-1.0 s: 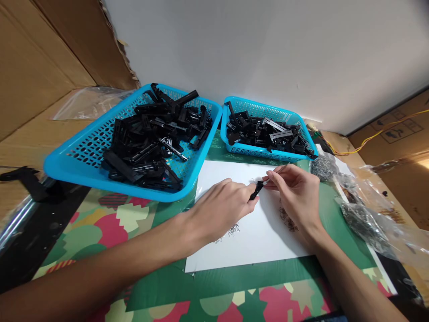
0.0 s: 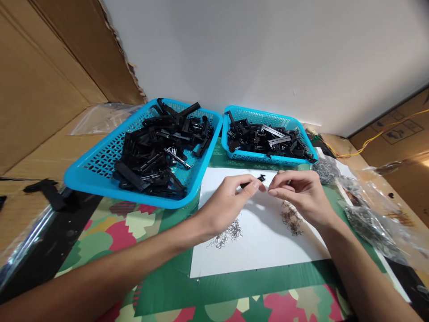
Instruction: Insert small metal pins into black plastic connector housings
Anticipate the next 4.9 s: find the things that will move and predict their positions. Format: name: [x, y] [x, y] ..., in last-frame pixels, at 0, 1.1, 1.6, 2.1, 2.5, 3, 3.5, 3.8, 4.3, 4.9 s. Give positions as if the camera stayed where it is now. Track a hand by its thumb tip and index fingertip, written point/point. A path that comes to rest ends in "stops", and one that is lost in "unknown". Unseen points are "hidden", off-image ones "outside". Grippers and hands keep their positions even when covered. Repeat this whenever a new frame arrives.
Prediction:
black plastic connector housing: [253, 182] [254, 192] [254, 191] [254, 191] [255, 190] [256, 188] [251, 185] [246, 175] [238, 173] [256, 179]
thin metal pin-pushing tool: [279, 187] [272, 186] [268, 185] [267, 184] [277, 174] [272, 179] [271, 177] [281, 167] [246, 208] [268, 192]
left hand: [262, 182]/[265, 195] [262, 202]/[261, 203] [261, 199]/[257, 208] [259, 199]/[258, 206] [257, 197]/[261, 190] [257, 196]/[262, 197] [257, 189]/[256, 201] [259, 180]/[256, 179] [252, 174]/[250, 183] [262, 195]/[257, 200]
right hand: [267, 190]/[271, 192] [265, 186]/[267, 193] [262, 183]/[264, 191] [264, 184]/[261, 191] [275, 176]/[268, 177] [267, 173]/[270, 181] [263, 175]/[264, 180] [271, 176]/[264, 179] [242, 212]/[238, 216] [262, 193]/[262, 194]

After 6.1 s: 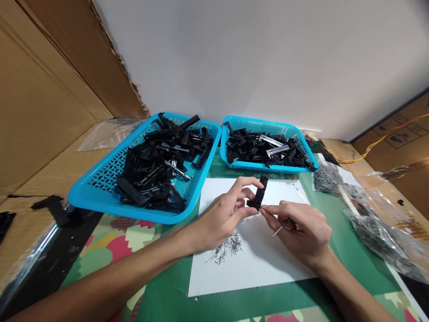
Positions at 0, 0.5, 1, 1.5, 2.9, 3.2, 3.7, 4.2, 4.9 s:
thin metal pin-pushing tool: [279, 229] [281, 216] [280, 213] hidden [288, 206] [273, 153] [302, 186] [287, 198] hidden
left hand: [257, 208]/[262, 189] [257, 208]/[260, 194] [258, 208]/[255, 204] [254, 209]/[256, 205] [262, 199]/[258, 197] [187, 169]/[192, 176] [186, 152]/[179, 156] [258, 193]/[255, 197] [261, 197]/[270, 194]
right hand: [266, 211]/[263, 216] [264, 214]/[261, 217] [269, 208]/[263, 212] [275, 196]/[263, 196] [274, 194]/[267, 195] [267, 143]/[261, 143] [297, 186]/[289, 189] [280, 202]/[281, 207] [283, 199]/[286, 205]

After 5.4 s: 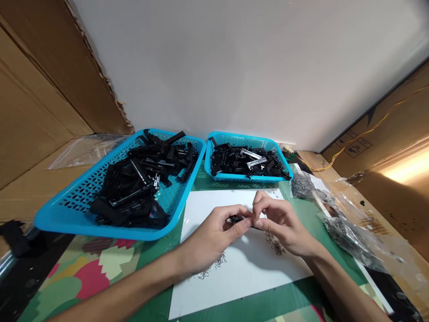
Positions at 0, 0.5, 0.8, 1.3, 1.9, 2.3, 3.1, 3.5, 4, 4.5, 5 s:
black plastic connector housing: [240, 219] [254, 235] [256, 241] [258, 240] [242, 219] [242, 216] [243, 221] [244, 221] [244, 220] [243, 219] [230, 199]
thin metal pin-pushing tool: hidden hidden hidden hidden hidden [265, 211] [259, 214] [257, 211] [261, 206] [255, 210] [280, 187]
left hand: [260, 221]/[256, 230] [262, 229]/[256, 234] [267, 234]/[256, 237] [263, 232]/[249, 241] [248, 223]/[244, 229] [248, 226]/[250, 216] [246, 229]/[245, 227] [245, 229]/[248, 219] [245, 229]/[247, 223] [245, 227]/[248, 223] [236, 203]/[240, 197]
right hand: [254, 222]/[256, 224] [256, 228]/[258, 231] [255, 235]/[256, 234] [257, 230]/[248, 207] [252, 220]/[251, 226] [255, 211]/[263, 219] [252, 213]/[257, 219] [256, 209]/[254, 212] [261, 200]/[260, 202] [253, 203]/[256, 207] [278, 188]/[273, 191]

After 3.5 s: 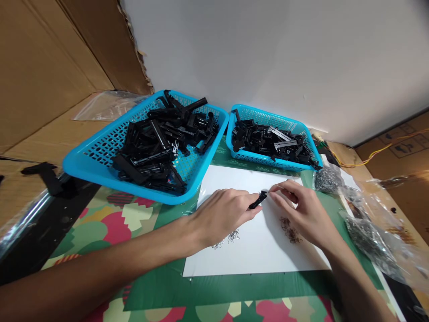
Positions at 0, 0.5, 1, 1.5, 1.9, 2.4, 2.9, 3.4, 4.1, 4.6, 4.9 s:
black plastic connector housing: [257, 200] [257, 200] [257, 199] [248, 176] [250, 167] [241, 162] [263, 180] [266, 185] [261, 178] [265, 186] [266, 189]
thin metal pin-pushing tool: [273, 193] [281, 188] [272, 191] [306, 172] [289, 190] [240, 200] [286, 197] [293, 197] [289, 220] [292, 217] [292, 209]
left hand: [258, 208]/[261, 200] [259, 208]/[260, 203] [258, 206]/[261, 203] [255, 181]/[258, 176] [252, 178]/[252, 172] [245, 171]/[244, 173] [260, 188]/[263, 196] [265, 195]/[258, 204] [259, 194]/[258, 180] [263, 202]/[258, 191] [263, 199]/[256, 194]
right hand: [273, 191]/[269, 194] [282, 182]/[280, 185] [271, 184]/[273, 189] [304, 173]/[295, 175] [280, 192]/[276, 197] [237, 205]/[230, 205] [266, 196]/[265, 200] [268, 199]/[262, 202] [275, 196]/[269, 205] [269, 201]/[263, 205] [267, 203]/[260, 204]

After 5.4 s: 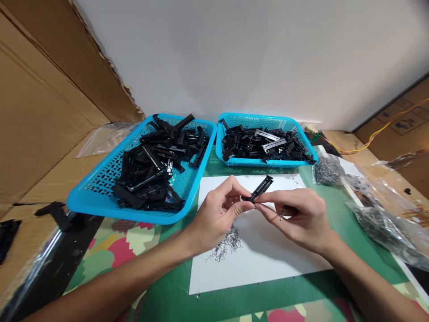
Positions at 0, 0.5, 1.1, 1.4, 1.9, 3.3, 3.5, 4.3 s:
black plastic connector housing: [259, 191] [257, 193] [260, 195] [257, 197] [254, 202] [253, 193] hidden hidden
thin metal pin-pushing tool: [283, 214] [289, 217] [288, 209] [277, 207] hidden [269, 204] [295, 156] [287, 206]
left hand: [257, 204]/[249, 200] [259, 210]/[250, 205] [255, 202]/[250, 205] [255, 212]/[254, 205] [249, 209]/[252, 204] [240, 199]/[248, 192] [231, 195]/[246, 176] [221, 181]/[217, 182]
right hand: [261, 206]/[255, 206] [264, 209]/[259, 214] [266, 204]/[256, 211] [260, 203]/[253, 210] [268, 190]/[254, 189] [270, 193]/[262, 196] [293, 150]/[289, 153] [282, 207]/[278, 210]

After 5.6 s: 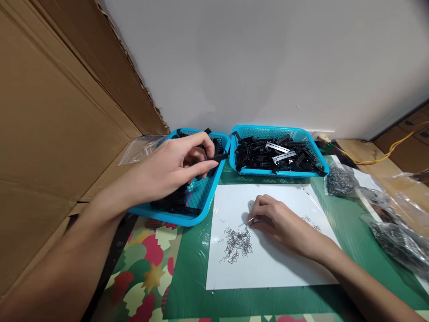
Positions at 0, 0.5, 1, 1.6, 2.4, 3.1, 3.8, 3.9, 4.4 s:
black plastic connector housing: [216, 158] hidden hidden [251, 203] [264, 192] [262, 197] [268, 209] stops
thin metal pin-pushing tool: [253, 219] [268, 206] [264, 213] [308, 205] [309, 204] [299, 196] [283, 201] [282, 202] [280, 198]
left hand: [217, 162]/[208, 161] [250, 192]/[261, 189] [247, 191]/[262, 189] [271, 206]/[276, 214] [272, 204]/[279, 203] [263, 206]/[269, 196] [268, 220]/[272, 221] [267, 219]/[271, 222] [264, 221]/[270, 223]
right hand: [253, 220]/[250, 227] [266, 204]/[267, 210] [266, 210]/[256, 217] [269, 204]/[267, 203] [277, 200]/[275, 203] [283, 195]/[292, 204] [275, 204]/[279, 208] [275, 204]/[280, 208] [282, 201]/[275, 202]

